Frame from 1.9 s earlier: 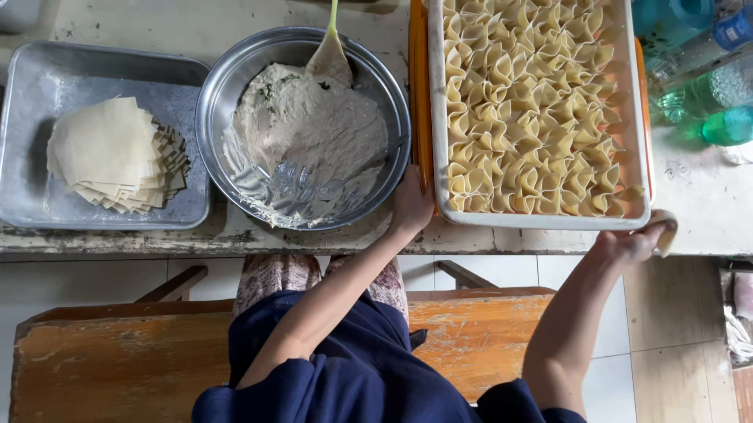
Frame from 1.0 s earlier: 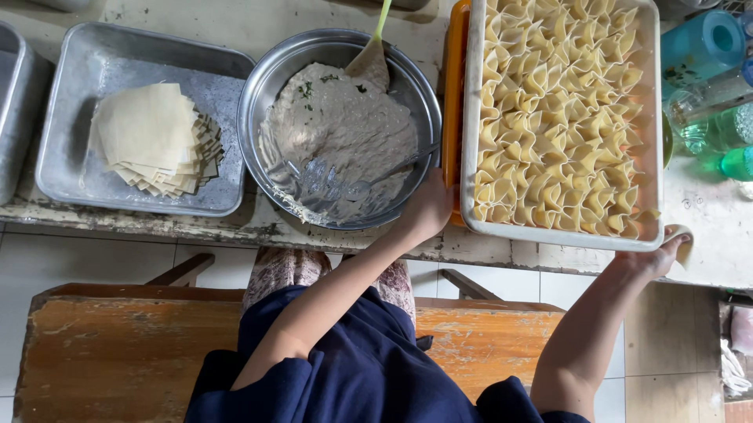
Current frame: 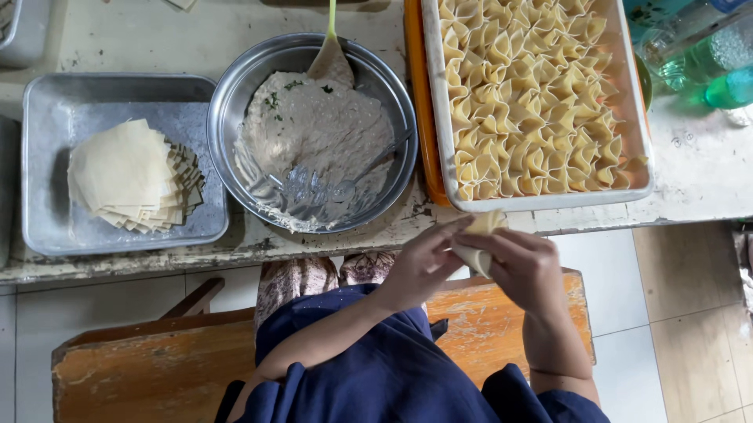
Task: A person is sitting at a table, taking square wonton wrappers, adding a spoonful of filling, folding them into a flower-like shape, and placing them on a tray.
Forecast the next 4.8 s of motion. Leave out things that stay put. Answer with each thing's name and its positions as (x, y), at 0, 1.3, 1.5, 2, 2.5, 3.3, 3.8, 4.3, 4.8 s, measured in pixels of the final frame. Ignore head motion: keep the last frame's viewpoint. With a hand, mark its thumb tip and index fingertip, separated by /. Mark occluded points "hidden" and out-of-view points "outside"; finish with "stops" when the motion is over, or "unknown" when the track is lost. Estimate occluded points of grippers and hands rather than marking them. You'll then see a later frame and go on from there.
folded wonton: (478, 241) (453, 256) (464, 259) (558, 266) (643, 106) (575, 121) (573, 107) hidden hidden
square wonton wrapper: hidden hidden hidden hidden hidden hidden hidden (131, 150) (107, 161)
left hand: (466, 267)/(476, 220) (436, 238)/(450, 231) (445, 240)/(461, 234) (542, 283)/(547, 237) (583, 157)/(586, 126) (565, 170)/(548, 136) (543, 164)/(557, 117) (285, 217)/(289, 177) (169, 192)/(143, 173)
right hand: (470, 254)/(462, 243) (443, 265)/(475, 254) (448, 268)/(452, 266) (539, 262)/(538, 264) (605, 113)/(628, 104) (576, 129)/(577, 127) (633, 122)/(627, 104) (484, 286)/(484, 272) (345, 291)/(339, 277)

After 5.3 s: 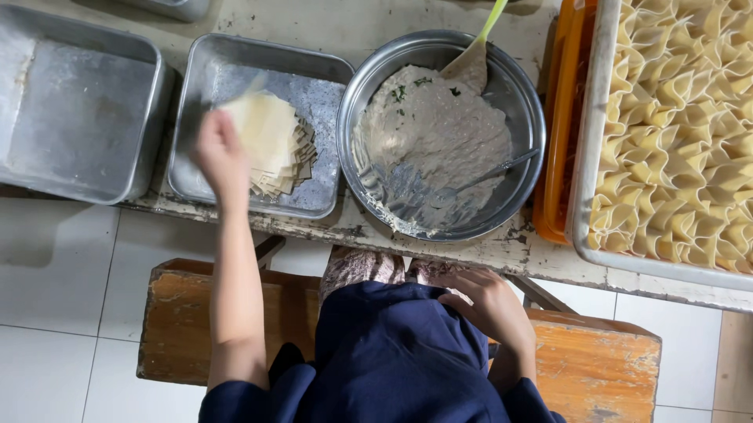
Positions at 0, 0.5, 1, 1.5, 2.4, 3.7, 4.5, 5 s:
square wonton wrapper: (249, 115) (427, 311) (366, 281) (325, 260) (311, 223) (410, 223) (426, 228) (465, 240)
metal fork: (488, 173) (488, 173) (487, 190) (470, 202) (446, 211) (497, 196) stops
left hand: (224, 116)/(233, 125) (311, 310)/(369, 281) (349, 299)/(356, 261) (296, 259)/(318, 234) (286, 229)/(299, 199) (371, 202)/(405, 191) (423, 238)/(425, 217) (444, 251)/(450, 239)
right hand: (440, 298)/(437, 281) (421, 298)/(417, 300) (491, 173)/(497, 162) (488, 189)/(495, 196) (480, 221)/(471, 213) (427, 268)/(428, 262) (450, 238)/(452, 237) (467, 232)/(469, 234)

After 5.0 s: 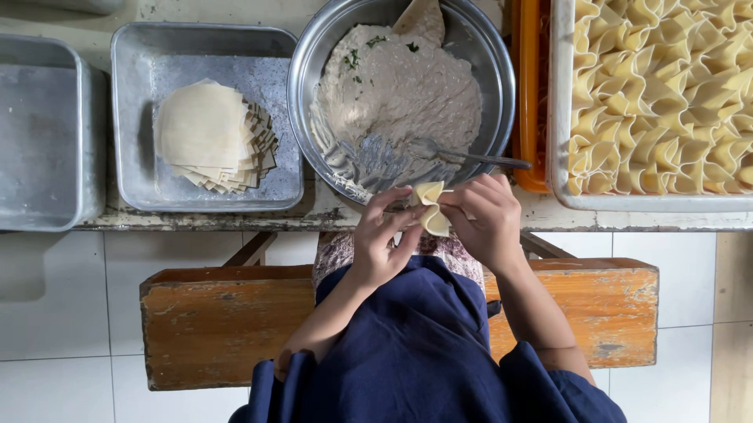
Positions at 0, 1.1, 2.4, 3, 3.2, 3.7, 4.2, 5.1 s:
square wonton wrapper: (429, 209) (423, 210) (456, 207) (487, 201) (503, 198) (614, 218) (669, 268) (748, 154)
left hand: (418, 222)/(421, 209) (421, 214)/(418, 192) (432, 213)/(438, 192) (454, 179)/(479, 165) (473, 185)/(492, 158) (603, 209)/(602, 151) (601, 70)/(602, 75) (591, 44)/(610, 40)
right hand: (438, 198)/(440, 200) (441, 251)/(435, 201) (471, 247)/(479, 202) (503, 221)/(495, 212) (513, 212)/(504, 201) (592, 227)/(590, 218) (646, 265)/(657, 261) (725, 152)/(750, 141)

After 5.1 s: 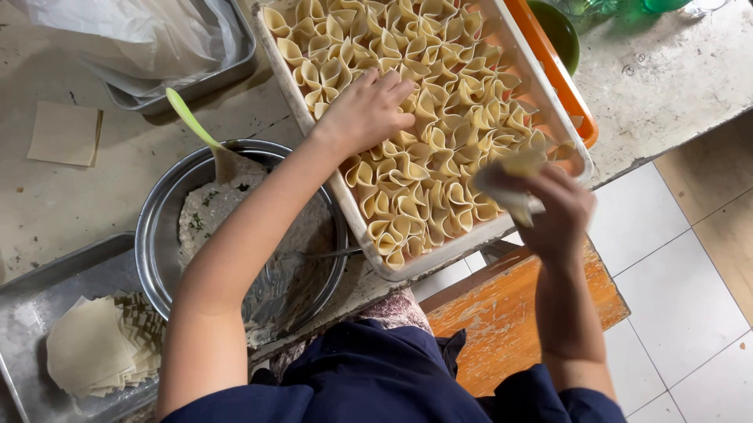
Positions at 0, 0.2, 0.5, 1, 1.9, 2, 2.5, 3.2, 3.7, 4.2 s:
square wonton wrapper: (508, 182) (439, 105) (420, 122) (430, 117) (417, 119) (413, 118) (412, 126) hidden hidden hidden
square wonton wrapper: hidden hidden hidden hidden hidden hidden hidden (66, 364) (80, 342) (8, 371)
left hand: (381, 125)/(390, 120) (412, 120)/(401, 98) (389, 125)/(372, 123) (400, 126)/(391, 129) (400, 107)/(396, 111) (392, 109)/(393, 111) (394, 141)/(406, 112) (192, 315)/(181, 288) (139, 350)/(111, 338) outside
right hand: (493, 187)/(504, 172) (439, 110)/(423, 106) (422, 134)/(421, 134) (430, 114)/(422, 118) (422, 128)/(412, 132) (423, 128)/(412, 130) (445, 121)/(426, 127) (452, 315)/(443, 316) (326, 372)/(331, 370) (335, 368)/(330, 361)

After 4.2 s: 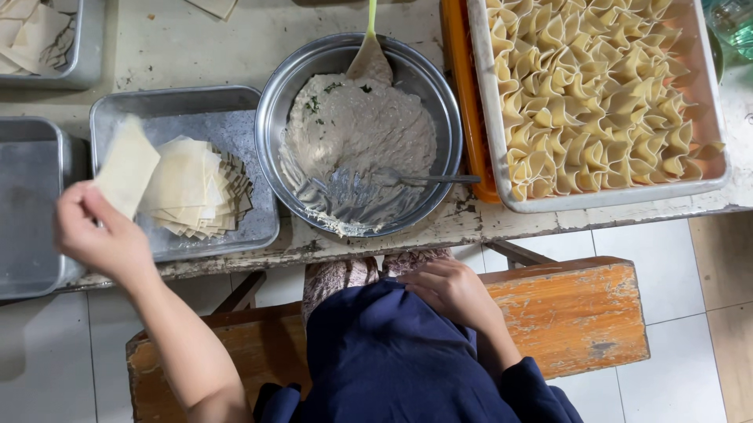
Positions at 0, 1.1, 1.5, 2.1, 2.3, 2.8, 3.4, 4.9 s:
square wonton wrapper: (125, 168) (322, 315) (296, 304) (287, 254) (326, 240) (305, 235) (358, 241) (388, 235)
metal fork: (426, 179) (409, 183) (390, 188) (380, 211) (366, 224) (405, 190) (421, 182) (421, 182)
left hand: (82, 193)/(92, 188) (297, 292)/(342, 259) (261, 302)/(280, 268) (257, 256)/(273, 230) (295, 238)/(314, 220) (263, 234)/(288, 208) (318, 240)/(347, 211) (375, 247)/(368, 226)
right hand: (408, 287)/(402, 280) (425, 175)/(432, 179) (412, 186)/(411, 192) (398, 212)/(394, 218) (387, 230)/(381, 227) (425, 197)/(418, 195) (384, 278)/(383, 268) (395, 228)/(390, 226)

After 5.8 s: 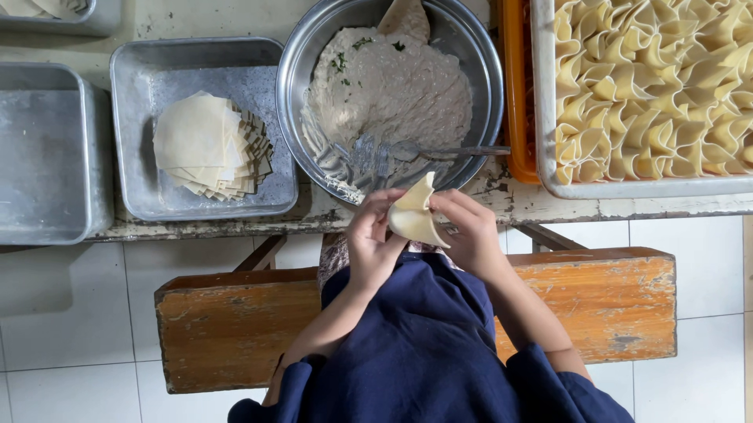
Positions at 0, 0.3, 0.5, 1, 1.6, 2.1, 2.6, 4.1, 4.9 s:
square wonton wrapper: (415, 214) (417, 219) (417, 219) (446, 216) (448, 204) (454, 215) (642, 268) outside (676, 46)
left hand: (415, 224)/(405, 200) (400, 230)/(404, 189) (397, 217)/(408, 191) (448, 246)/(429, 192) (428, 202)/(431, 180) (419, 207)/(438, 174) (431, 179)/(441, 151) (674, 66)/(629, 59) (623, 56)/(613, 58)
right hand: (422, 221)/(421, 207) (431, 214)/(419, 205) (432, 225)/(412, 219) (436, 219)/(434, 224) (463, 218)/(447, 199) (461, 210)/(444, 223) (609, 265)/(620, 261) outside (707, 39)/(678, 37)

